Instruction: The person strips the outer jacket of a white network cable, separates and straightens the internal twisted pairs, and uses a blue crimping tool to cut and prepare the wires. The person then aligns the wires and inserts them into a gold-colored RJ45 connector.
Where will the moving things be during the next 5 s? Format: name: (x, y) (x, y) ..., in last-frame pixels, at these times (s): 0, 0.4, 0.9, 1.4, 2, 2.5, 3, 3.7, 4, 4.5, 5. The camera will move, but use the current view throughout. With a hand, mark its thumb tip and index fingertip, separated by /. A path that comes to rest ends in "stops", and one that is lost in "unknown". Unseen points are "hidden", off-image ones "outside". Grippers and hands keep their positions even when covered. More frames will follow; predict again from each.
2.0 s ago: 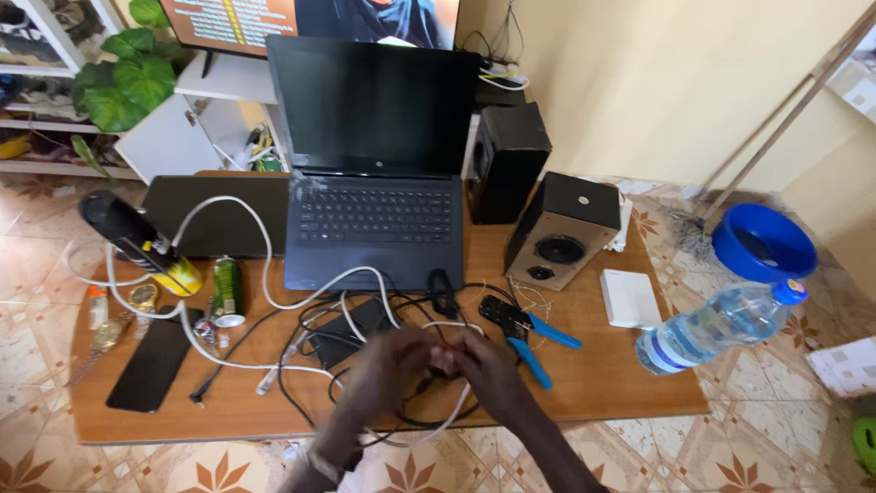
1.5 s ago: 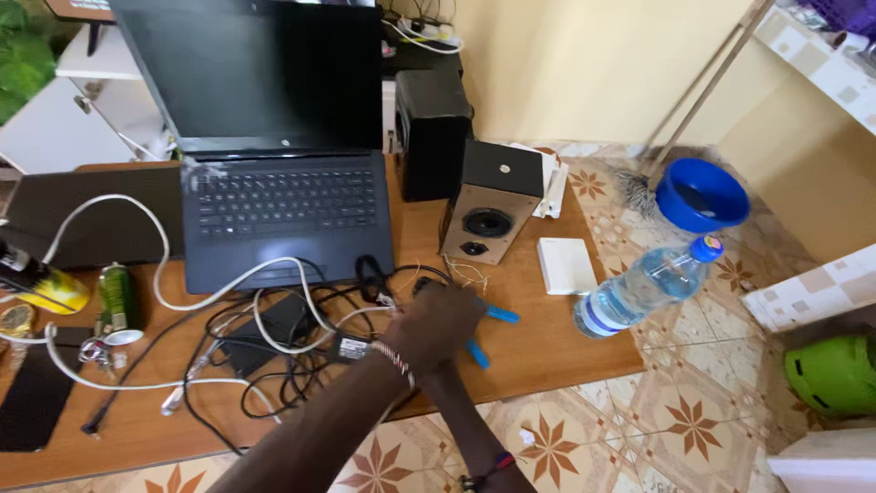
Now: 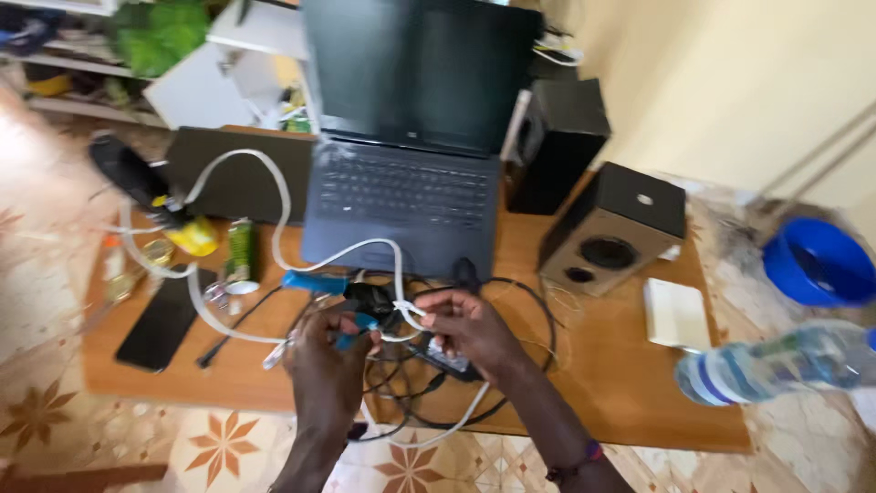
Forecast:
blue-handled crimping tool: (349, 301) (371, 318) (319, 309) (286, 308) (329, 331) (313, 334) (315, 327) (225, 343) (195, 378) (266, 294) (314, 310)
white network cable: (408, 315) (420, 322) (410, 329) (371, 327) (382, 331) (369, 333) (366, 333) (385, 333) (402, 354) (368, 351) (384, 348)
left hand: (372, 327)/(353, 332) (364, 344)/(356, 330) (330, 323)/(318, 333) (317, 338)/(309, 320) (357, 376)/(368, 349) (354, 360)/(345, 353) (359, 350)/(350, 356) (273, 337)/(268, 338) (224, 360)/(270, 335) (332, 275)/(334, 291) (347, 358)/(290, 268)
right hand: (427, 315)/(421, 303) (430, 326)/(422, 325) (415, 323)/(417, 322) (393, 327)/(388, 317) (368, 335)/(370, 334) (351, 342)/(351, 341) (346, 341)/(353, 342) (399, 262)/(397, 281) (413, 288)/(392, 281) (354, 289)/(339, 281) (378, 312)/(371, 311)

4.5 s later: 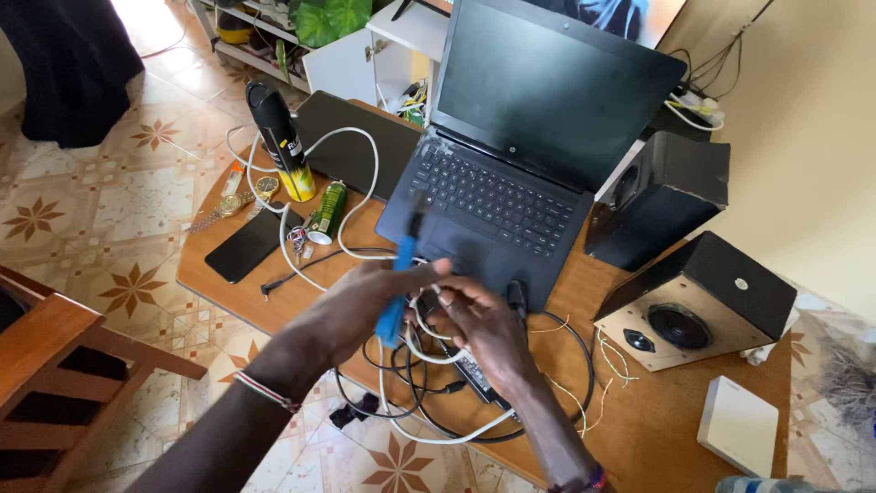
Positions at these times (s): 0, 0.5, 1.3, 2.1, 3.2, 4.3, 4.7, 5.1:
blue-handled crimping tool: (402, 271) (449, 300) (464, 310) (472, 310) (463, 313) (395, 266) (387, 277) (383, 285)
white network cable: (441, 356) (452, 359) (455, 388) (457, 393) (458, 387) (489, 366) (478, 377) (465, 394)
left hand: (443, 275)/(432, 290) (431, 353)/(411, 257) (426, 356)/(438, 263) (423, 355)/(446, 261) (420, 352)/(435, 268) (417, 314)/(377, 285) (401, 307)/(356, 280) (446, 307)/(444, 314)
right hand: (448, 295)/(434, 284) (457, 324)/(450, 321) (473, 329)/(465, 341) (486, 320)/(482, 335) (489, 349)/(480, 344) (502, 327)/(493, 321) (485, 330)/(468, 328) (478, 335)/(459, 337)

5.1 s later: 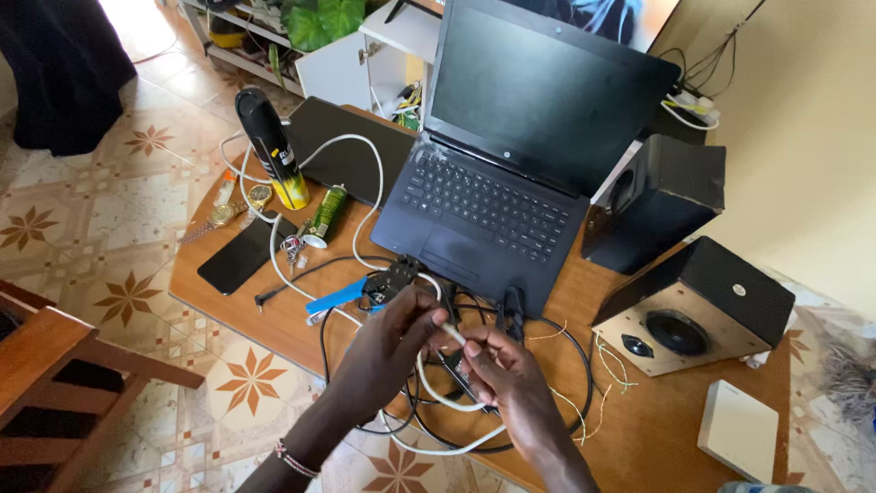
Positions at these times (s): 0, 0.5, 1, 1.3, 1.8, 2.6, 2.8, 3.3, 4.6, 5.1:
white network cable: (458, 403) (465, 401) (467, 441) (467, 398) (467, 409) (447, 393) (450, 386) (452, 389) (473, 389) (442, 419)
left hand: (439, 315)/(437, 322) (445, 316)/(456, 341) (438, 352)/(438, 347) (440, 320)/(452, 345) (448, 322)/(432, 328) (433, 324)/(441, 336) (434, 312)/(442, 334) (469, 311)/(453, 350) (441, 296)/(448, 292) (444, 355)/(450, 359)
right hand: (471, 342)/(453, 344) (468, 355)/(450, 360) (467, 360)/(454, 370) (467, 350)/(452, 349) (467, 342)/(448, 333) (471, 333)/(460, 341) (461, 346)/(458, 355) (492, 329)/(466, 335) (522, 334)/(513, 325) (489, 385)/(486, 379)

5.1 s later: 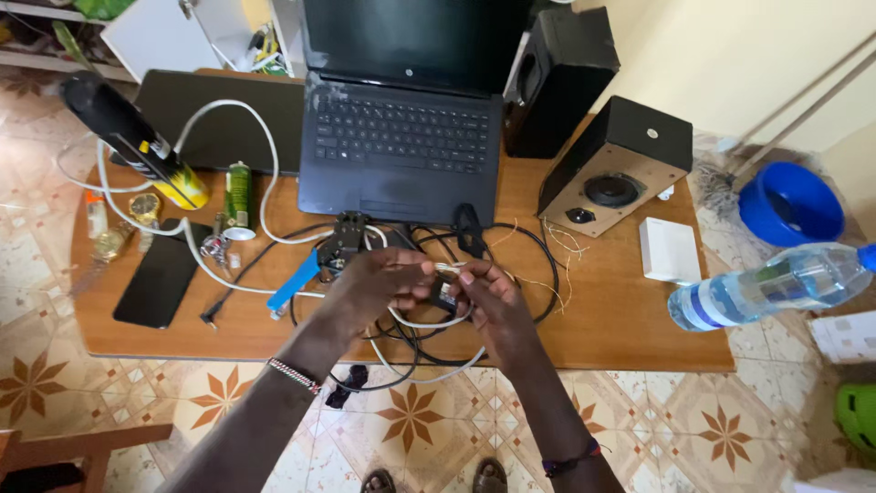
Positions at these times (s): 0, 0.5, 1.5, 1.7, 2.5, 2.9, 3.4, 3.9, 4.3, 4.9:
blue-handled crimping tool: (328, 260) (328, 260) (328, 260) (328, 260) (328, 260) (328, 260) (333, 235) (320, 198) (409, 129) (517, 222)
white network cable: (438, 323) (440, 322) (439, 311) (441, 304) (441, 304) (446, 302) (439, 304) (442, 297) (446, 293) (461, 345)
left hand: (417, 266)/(424, 269) (438, 278)/(433, 262) (419, 237)/(420, 235) (430, 246)/(434, 235) (439, 266)/(445, 263) (433, 277)/(424, 275) (319, 261)/(292, 252) (346, 238)/(361, 246) (414, 211)/(411, 211) (471, 300)/(452, 199)
right hand: (469, 276)/(463, 273) (452, 277)/(441, 274) (461, 268)/(452, 273) (461, 267)/(450, 268) (454, 273)/(449, 252) (453, 267)/(451, 264) (470, 261)/(472, 257) (470, 269)/(471, 264) (481, 272)/(479, 264) (492, 272)/(471, 267)

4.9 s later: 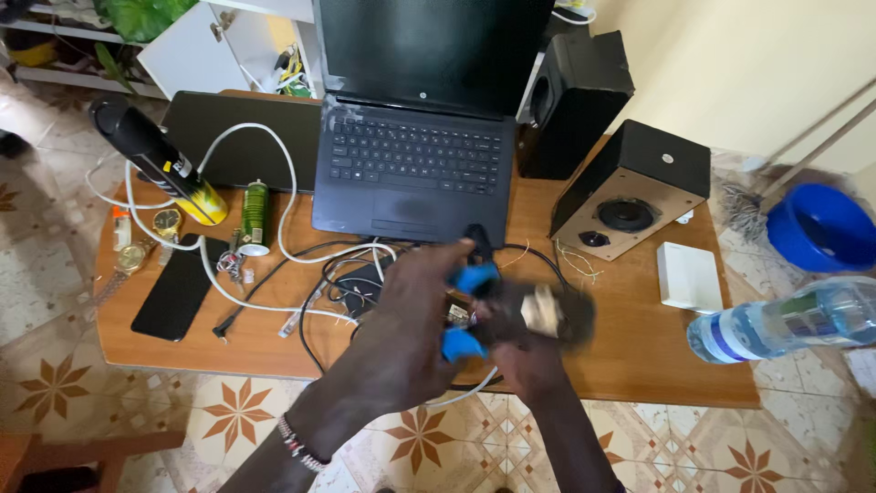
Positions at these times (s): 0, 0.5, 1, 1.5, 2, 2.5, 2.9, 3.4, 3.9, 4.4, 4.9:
blue-handled crimping tool: (500, 312) (493, 322) (492, 319) (446, 276) (437, 288) (461, 286) (464, 288) (465, 286) (451, 290) (404, 265) (362, 275)
white network cable: (472, 389) (469, 393) (469, 396) (459, 342) (468, 341) (476, 327) (475, 327) (474, 324) (474, 321) (466, 330) (459, 347)
left hand: (479, 348)/(459, 249) (471, 364)/(459, 280) (471, 357)/(449, 297) (471, 323)/(435, 277) (443, 338)/(445, 283) (459, 353)/(461, 309) (468, 345)/(461, 313) (479, 335)/(460, 314) (471, 328)/(464, 305) (409, 298)/(374, 264) (466, 281)/(467, 274)
right hand: (504, 315)/(483, 308) (514, 299)/(489, 291) (511, 309)/(488, 297) (500, 302)/(487, 288) (479, 326)/(475, 323) (479, 306)/(471, 300) (481, 304)/(483, 303) (479, 303)/(483, 305) (493, 298)/(492, 293) (488, 304)/(489, 292) (470, 306)/(464, 295)

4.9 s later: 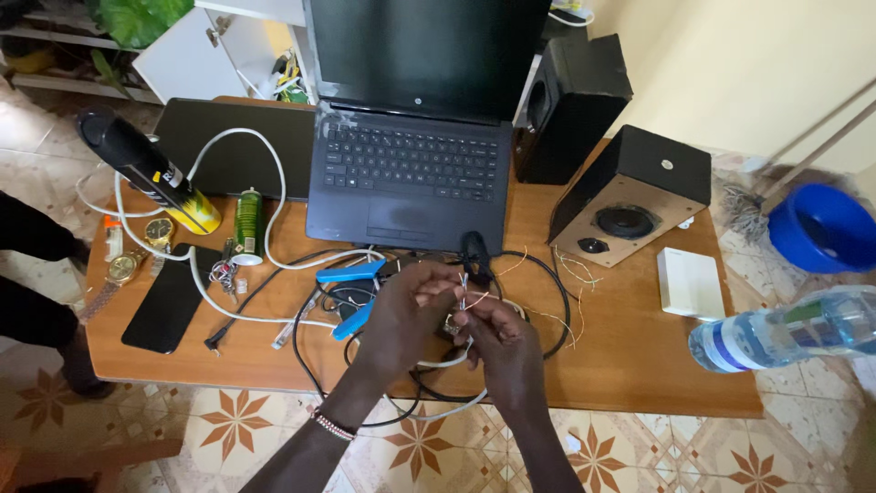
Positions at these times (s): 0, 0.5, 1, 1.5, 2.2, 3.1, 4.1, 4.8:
white network cable: (454, 357) (448, 356) (445, 357) (446, 365) (448, 367) (453, 359) (441, 369) (426, 370)
left hand: (460, 290)/(462, 282) (425, 272)/(417, 273) (397, 266)/(399, 280) (441, 298)/(436, 293) (440, 285)/(432, 277) (436, 292)/(423, 290) (428, 297)/(431, 299) (408, 289)/(411, 308)
right hand: (465, 315)/(459, 303) (455, 314)/(452, 301) (451, 321)/(447, 309) (453, 324)/(450, 305) (458, 324)/(454, 310) (462, 315)/(458, 299) (442, 303)/(436, 302) (427, 313)/(424, 313)

